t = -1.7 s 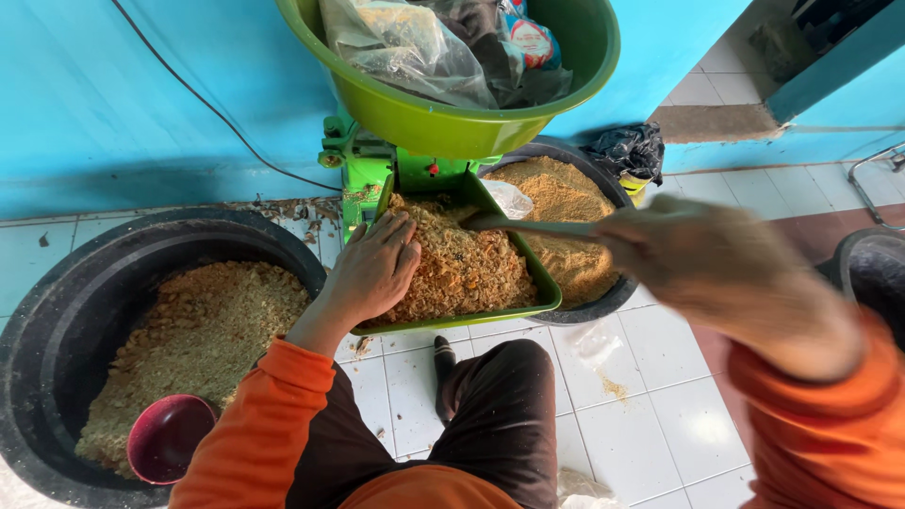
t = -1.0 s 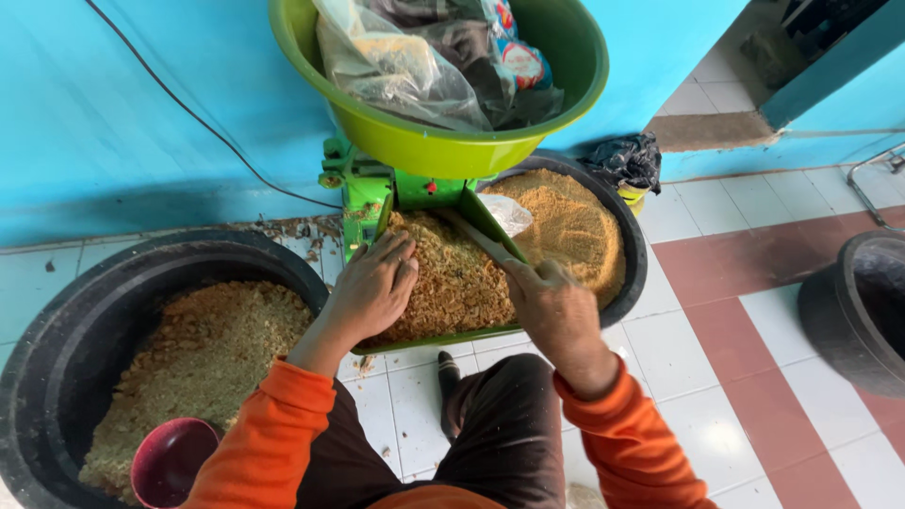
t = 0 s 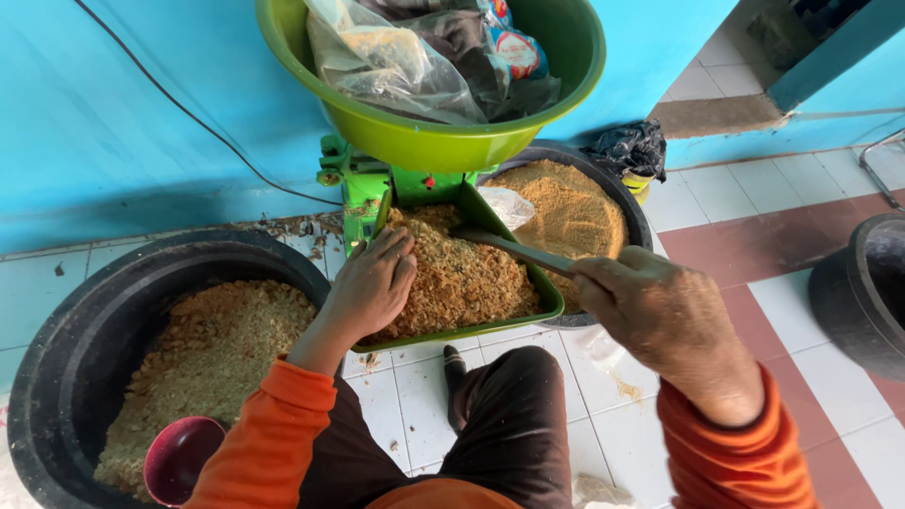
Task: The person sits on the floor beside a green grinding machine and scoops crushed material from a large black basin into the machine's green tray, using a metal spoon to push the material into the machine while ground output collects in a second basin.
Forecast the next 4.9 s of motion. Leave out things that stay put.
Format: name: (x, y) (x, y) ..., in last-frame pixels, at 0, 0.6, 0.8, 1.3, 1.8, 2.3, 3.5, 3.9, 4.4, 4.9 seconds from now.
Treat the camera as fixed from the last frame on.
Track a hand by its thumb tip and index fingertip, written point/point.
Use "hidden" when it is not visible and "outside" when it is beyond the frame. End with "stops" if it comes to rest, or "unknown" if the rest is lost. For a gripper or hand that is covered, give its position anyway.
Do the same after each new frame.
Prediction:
long flat spatula-like spoon: (526, 253) (496, 239) (491, 248) (547, 243) (561, 244) (544, 251) (540, 258) (539, 254) (496, 252) (502, 256)
right hand: (577, 282)/(579, 267) (527, 268)/(527, 252) (531, 280)/(530, 264) (585, 254)/(617, 249) (623, 233)/(661, 230) (575, 236)/(616, 234) (601, 274)/(633, 268) (574, 240)/(611, 229) (520, 276)/(542, 273) (525, 274)/(549, 275)

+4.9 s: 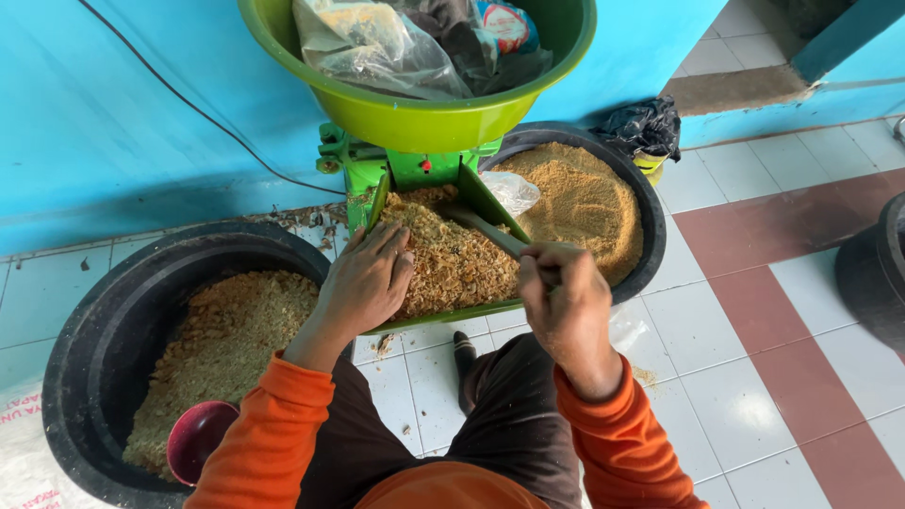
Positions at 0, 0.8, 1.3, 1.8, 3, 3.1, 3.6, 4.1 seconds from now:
long flat spatula-like spoon: (498, 236) (473, 223) (484, 225) (482, 219) (508, 241) (498, 236) (496, 237) (470, 220)
right hand: (521, 254)/(544, 254) (498, 261)/(513, 256) (515, 264)/(520, 256) (498, 245)/(500, 235) (539, 265)/(545, 260) (531, 271)/(537, 267) (520, 269)/(525, 262) (484, 252)/(485, 246)

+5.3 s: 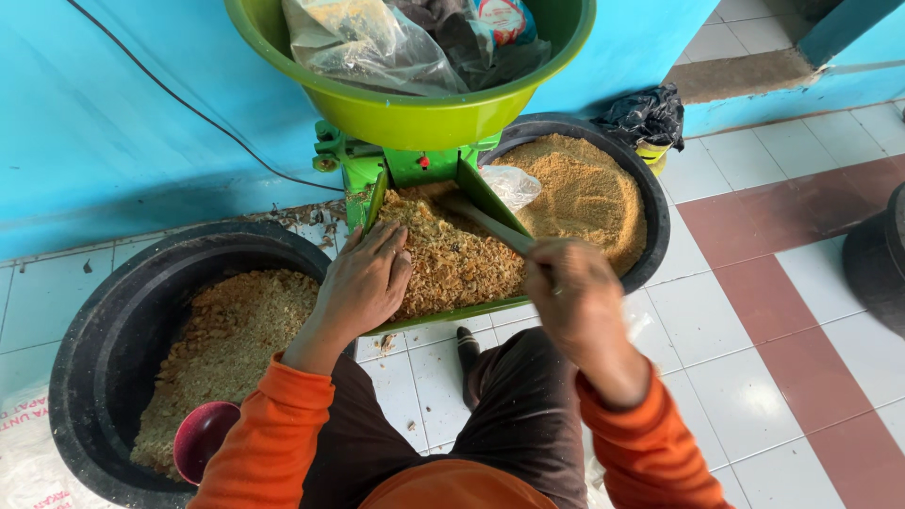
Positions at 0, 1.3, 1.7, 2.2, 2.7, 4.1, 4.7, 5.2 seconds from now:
long flat spatula-like spoon: (498, 229) (500, 227) (475, 225) (463, 214) (461, 222) (472, 216) (467, 219) (578, 240)
left hand: (404, 257)/(398, 229) (368, 211)/(372, 202) (383, 240)/(382, 223) (389, 249)/(387, 234) (399, 252)/(393, 230) (407, 252)/(399, 226) (407, 251)/(399, 224) (408, 256)/(400, 232)
right hand: (534, 261)/(541, 255) (547, 254)/(566, 246) (502, 257)/(513, 250) (518, 235)/(530, 229) (490, 247)/(498, 238) (496, 255)/(494, 243) (490, 253)/(488, 239) (655, 244)/(662, 233)

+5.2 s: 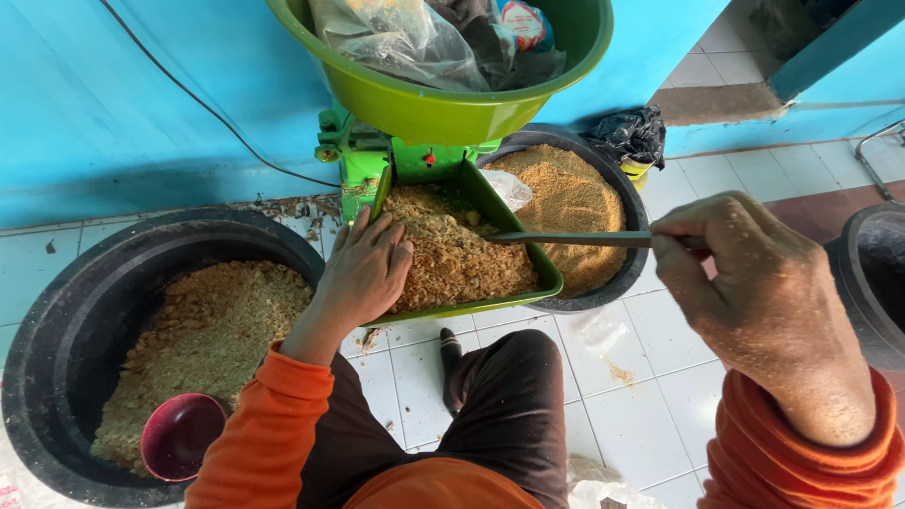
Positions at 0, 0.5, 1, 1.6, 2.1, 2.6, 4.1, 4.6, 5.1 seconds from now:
long flat spatula-like spoon: (587, 239) (502, 228) (507, 223) (519, 241) (535, 247) (596, 264) (556, 262) (627, 211) (550, 240)
left hand: (406, 251)/(397, 227) (397, 255)/(390, 228) (391, 250)/(382, 222) (371, 284)/(369, 235) (294, 411)/(291, 398) (385, 292)/(379, 289) (458, 287)/(448, 238) (443, 321)/(429, 295) (453, 297)/(433, 247)
right hand: (660, 246)/(667, 236) (537, 266)/(541, 256) (554, 258)/(553, 247) (596, 310)/(596, 297) (636, 323)/(631, 310) (692, 291)/(680, 285) (626, 302)/(651, 305) (678, 198)/(683, 193) (629, 278)/(651, 259)

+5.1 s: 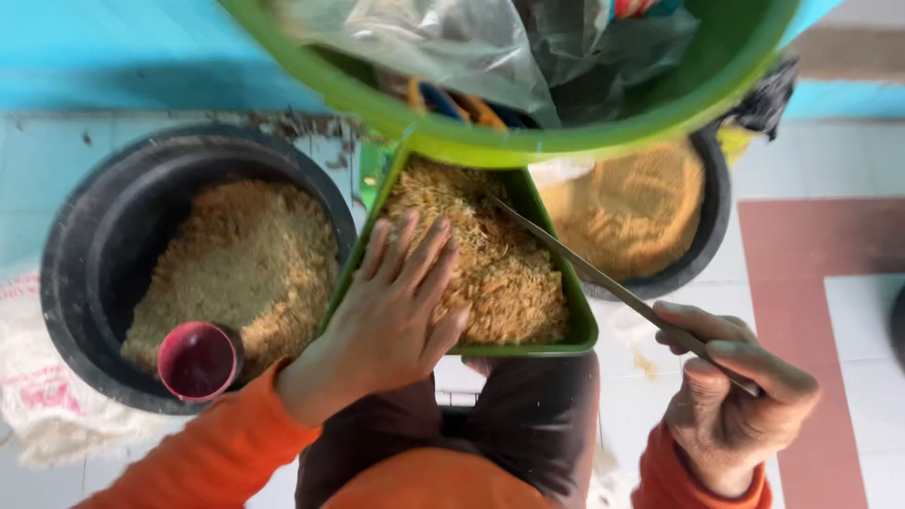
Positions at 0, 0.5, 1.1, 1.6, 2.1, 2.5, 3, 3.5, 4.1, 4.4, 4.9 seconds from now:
long flat spatula-like spoon: (601, 280) (534, 271) (518, 232) (517, 229) (558, 255) (575, 320) (543, 281) (502, 233) (550, 245) (596, 307) (548, 238)
left hand: (462, 318)/(450, 248) (463, 272)/(454, 222) (469, 280)/(455, 217) (463, 261)/(450, 209) (462, 266)/(446, 219) (463, 270)/(449, 224) (447, 264)/(434, 221) (449, 265)/(435, 217) (454, 275)/(450, 238) stops
right hand: (698, 373)/(738, 345) (591, 331)/(621, 335) (565, 298)/(574, 292) (560, 274)/(565, 270) (630, 314)/(640, 308) (640, 372)/(664, 366) (582, 319)/(595, 322) (524, 293)/(531, 282) (607, 307)/(615, 297) (667, 364)/(694, 360) (604, 300)/(614, 291)

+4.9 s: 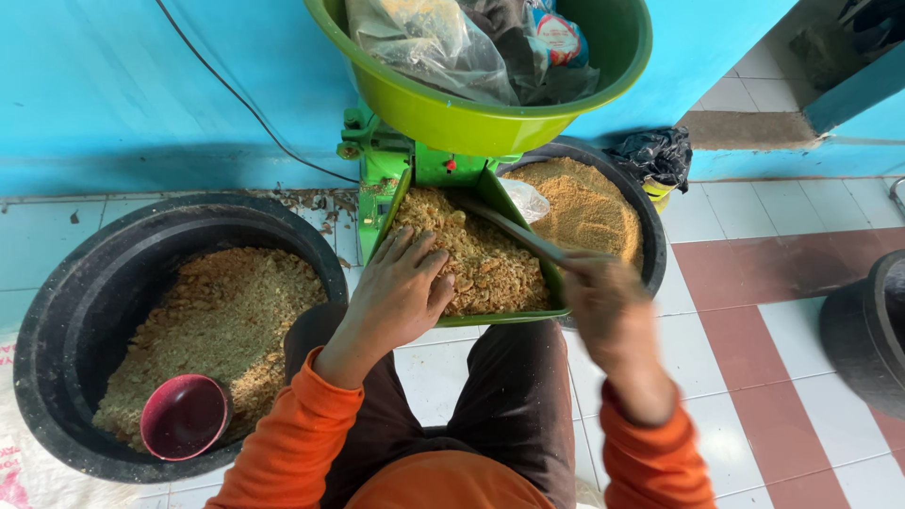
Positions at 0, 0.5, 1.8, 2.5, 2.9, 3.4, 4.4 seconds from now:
long flat spatula-like spoon: (520, 235) (533, 252) (514, 247) (506, 244) (520, 241) (618, 264) (520, 248)
left hand: (450, 278)/(442, 254) (453, 282)/(440, 250) (450, 281)/(442, 251) (450, 280)/(441, 255) (450, 281)/(443, 257) (511, 291)/(512, 282) (446, 280)/(436, 250)
right hand: (568, 277)/(574, 267) (577, 296)/(586, 289) (544, 292)/(549, 288) (558, 297)/(558, 280) (571, 279)/(574, 263) (714, 314)/(732, 309) (553, 280)/(558, 269)

